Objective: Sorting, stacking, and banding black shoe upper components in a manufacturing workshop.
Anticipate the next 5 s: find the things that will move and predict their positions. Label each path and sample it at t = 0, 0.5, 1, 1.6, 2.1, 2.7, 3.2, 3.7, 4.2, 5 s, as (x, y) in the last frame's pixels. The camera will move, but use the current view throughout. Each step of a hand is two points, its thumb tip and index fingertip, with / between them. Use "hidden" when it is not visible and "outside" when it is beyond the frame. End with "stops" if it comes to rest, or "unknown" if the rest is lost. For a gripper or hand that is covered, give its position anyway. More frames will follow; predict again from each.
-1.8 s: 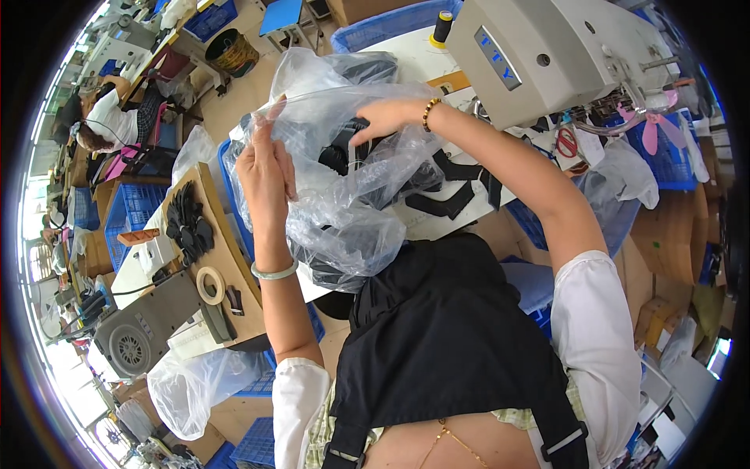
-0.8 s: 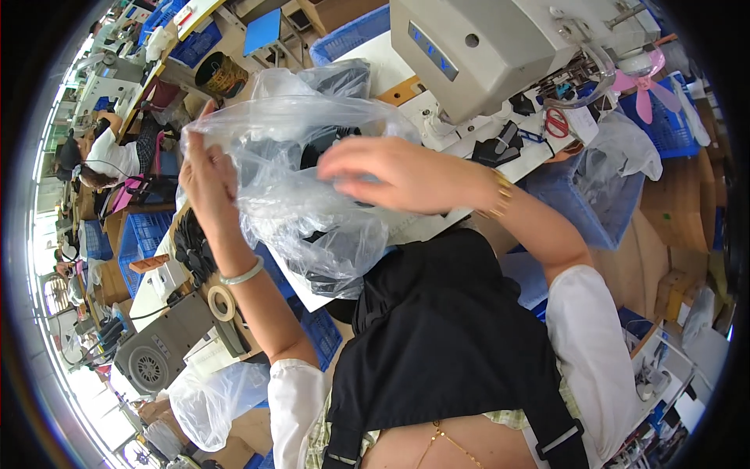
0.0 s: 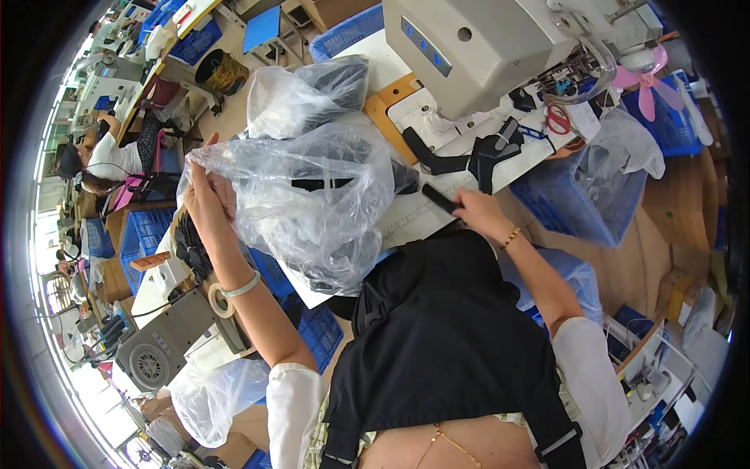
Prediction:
clear plastic bag of black parts: (311, 205) (316, 202) (327, 207) (335, 210) (343, 200) (349, 200) (352, 207) (307, 216) stops
stack of black shoe pieces: hidden hidden hidden hidden hidden hidden hidden (395, 233) (287, 270) (323, 249)
stack of black shoe pieces: hidden hidden hidden hidden hidden hidden hidden (430, 258) (329, 229) (352, 211)
single black L-shaped shoe piece: (442, 199) (430, 214) (345, 184) hidden hidden hidden hidden hidden hidden hidden
white rubber band: hidden hidden hidden hidden hidden hidden hidden (412, 250) (276, 230) (320, 212)
left hand: (195, 153)/(215, 139) (202, 165)/(225, 144) (249, 168)/(272, 140) (261, 197)/(257, 172) (342, 242)/(347, 225) (350, 196)/(353, 193) (357, 205)/(352, 194) (392, 297)/(389, 237) (274, 278)/(300, 225) (334, 249)/(333, 229)
right hand: (454, 213)/(459, 201) (419, 206)/(411, 197) (339, 200)/(355, 151) (348, 180)/(353, 135) (355, 175)/(349, 135) (347, 186)/(370, 160) (372, 191)/(374, 154) (431, 207)/(417, 216) (394, 243)/(368, 226) (346, 231)/(342, 206)

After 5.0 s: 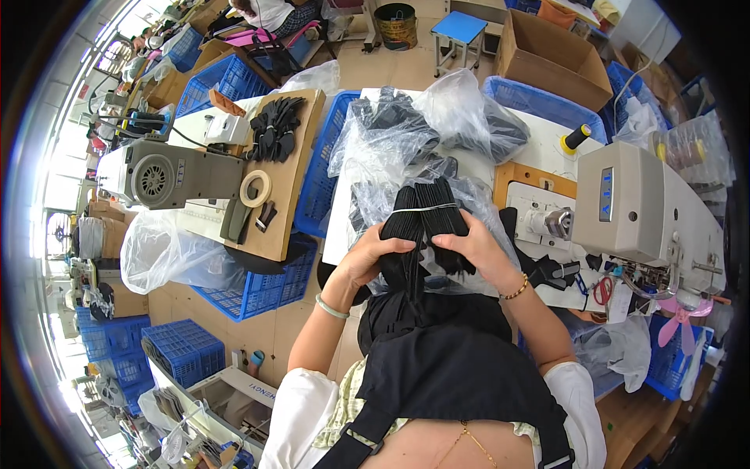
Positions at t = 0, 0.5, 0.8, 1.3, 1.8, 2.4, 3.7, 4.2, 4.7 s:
stack of black shoe pieces: (404, 234) (409, 229) (395, 215) (397, 218) (390, 219) stops
stack of black shoe pieces: (446, 229) (461, 237) (455, 268) (473, 208) (423, 248) (423, 257) (430, 262) (431, 265) (433, 268)
white rubber band: (424, 208) (430, 202) (395, 197) (394, 194) (389, 210) stops
left hand: (416, 242)/(418, 226) (425, 245)/(419, 217) (403, 219)/(397, 205) (400, 213)/(396, 212) (439, 258)/(454, 233) (438, 262)/(443, 254) (439, 269)/(438, 255) (434, 269)/(438, 258) (422, 266)/(434, 256)
right hand: (433, 238)/(438, 217) (457, 234)/(444, 236) (468, 302)/(457, 279) (453, 238)/(464, 206) (412, 285)/(426, 239) (443, 256)/(441, 210) (444, 253)/(450, 227) (437, 258)/(451, 237) (447, 256)/(436, 226)

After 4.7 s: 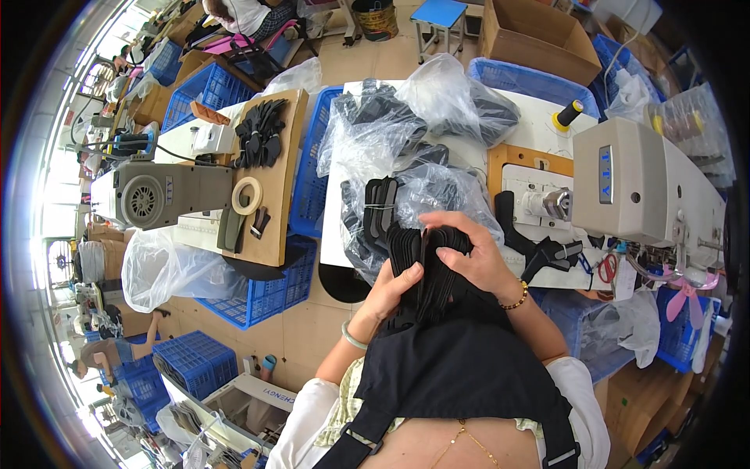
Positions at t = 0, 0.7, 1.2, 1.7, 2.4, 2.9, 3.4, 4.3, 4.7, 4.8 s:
stack of black shoe pieces: (429, 264) (431, 266) (433, 270) (435, 270) (441, 270) (445, 275) (405, 277) (359, 342) (337, 371) (328, 375)
left hand: (417, 263)/(430, 250) (418, 263)/(437, 248) (425, 270)/(441, 258) (416, 275)/(444, 258) (433, 280)/(448, 262) (458, 310)/(459, 277) (395, 288)/(430, 249) (354, 345)/(360, 317) (330, 372)/(334, 349) (320, 376)/(325, 354)
right hand: (442, 251)/(427, 221) (433, 260)/(440, 240) (431, 259)/(440, 239) (439, 255)/(428, 238) (436, 257)/(429, 221) (439, 260)/(430, 241) (571, 193)/(580, 183) (406, 141)/(404, 130) (387, 185)/(387, 177) (377, 212)/(377, 204)

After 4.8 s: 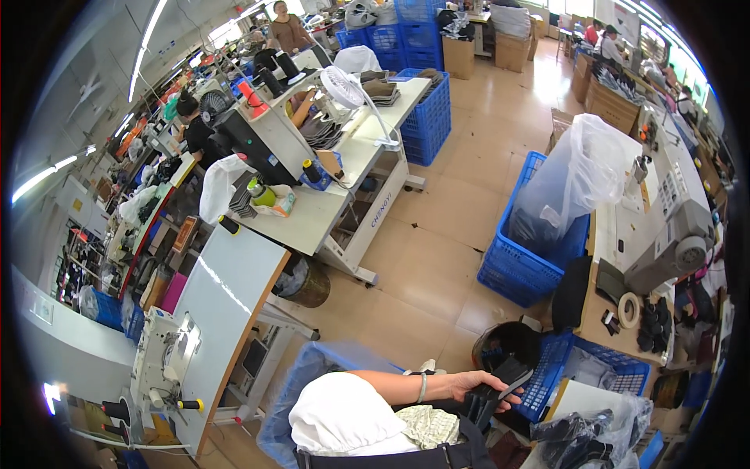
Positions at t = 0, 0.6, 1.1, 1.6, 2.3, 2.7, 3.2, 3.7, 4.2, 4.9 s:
stack of black shoe pieces: (497, 387) (488, 371) (536, 378) (569, 418) (553, 462) (574, 465) (593, 436) (624, 392) (639, 406) outside
left hand: (505, 387)/(519, 391) (485, 394)/(494, 381) (528, 389)/(531, 373) (566, 426)/(569, 404) (527, 453)/(542, 448) (555, 466)/(566, 447) (592, 404)/(584, 422) (624, 364)/(616, 390) (637, 387)/(630, 408) (587, 468)/outside
right hand: (577, 422)/(577, 418) (484, 381)/(493, 344) (531, 417)/(525, 424) (518, 460)/(503, 456) (549, 457)/(561, 440) (583, 443)/(575, 441) unknown

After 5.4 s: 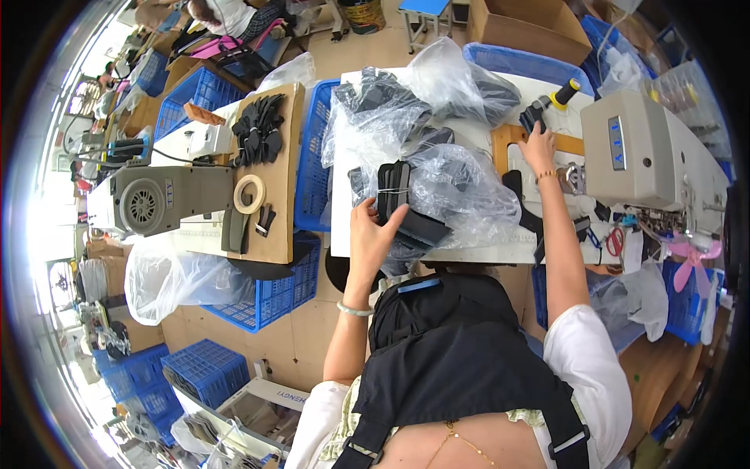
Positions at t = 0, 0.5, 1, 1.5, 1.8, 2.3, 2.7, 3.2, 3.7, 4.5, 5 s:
stack of black shoe pieces: (398, 205) (417, 220) (484, 254) (487, 265) (477, 252) (468, 244) (469, 240) (460, 249) (415, 248) (436, 268) (400, 303)
white rubber band: (394, 191) (406, 237) (488, 252) (493, 264) (481, 243) (471, 229) (476, 235) (463, 237) (406, 238) (431, 274) (400, 317)
left hand: (398, 210)/(371, 201) (418, 236)/(394, 213) (470, 260)/(462, 234) (482, 287)/(486, 262) (500, 261)/(501, 258) (470, 254)/(476, 231) (456, 246)/(479, 230) (468, 252)/(472, 221) (417, 239)/(418, 221) (452, 281)/(440, 259) (426, 320)/(411, 299)
right hand: (523, 139)/(539, 117) (431, 244)/(435, 199) (502, 236)/(463, 206) (499, 243)/(475, 210) (503, 230)/(500, 201) (493, 269)/(484, 245) (504, 251)/(494, 239) (487, 253)/(477, 243) (513, 286)/(512, 294) (454, 284)/(458, 275) (411, 309)/(411, 307)

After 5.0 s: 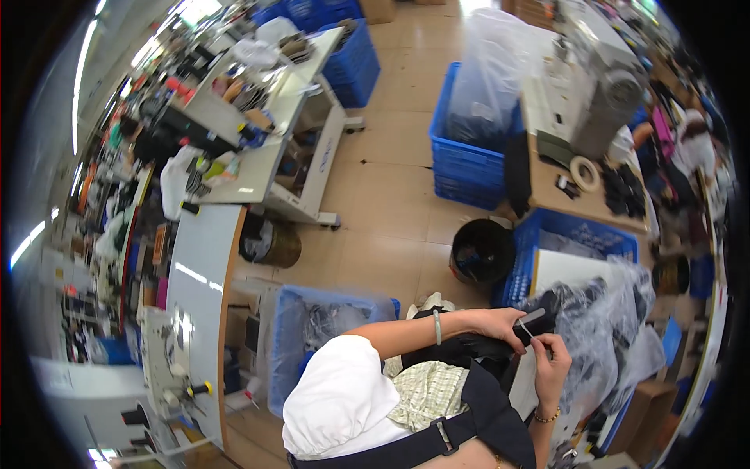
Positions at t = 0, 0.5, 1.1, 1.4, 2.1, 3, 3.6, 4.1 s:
stack of black shoe pieces: (530, 328) (486, 303) (380, 256) (399, 250) (386, 250) (378, 261) (450, 331) (450, 424)
white rubber band: (526, 329) (487, 293) hidden hidden hidden (405, 219) (493, 338) hidden
left hand: (521, 354)/(529, 337) (474, 331)/(491, 316) (391, 251)/(403, 245) (405, 250)/(417, 240) (391, 251)/(404, 238) (388, 262)/(407, 240) (452, 335)/(468, 337) (450, 428)/(456, 427)
right hand: (536, 343)/(538, 342) (498, 290)/(515, 297) (436, 221)/(432, 212) (408, 238)/(411, 226) (415, 197)/(414, 189) (397, 234)/(398, 206) (479, 343)/(498, 334) outside

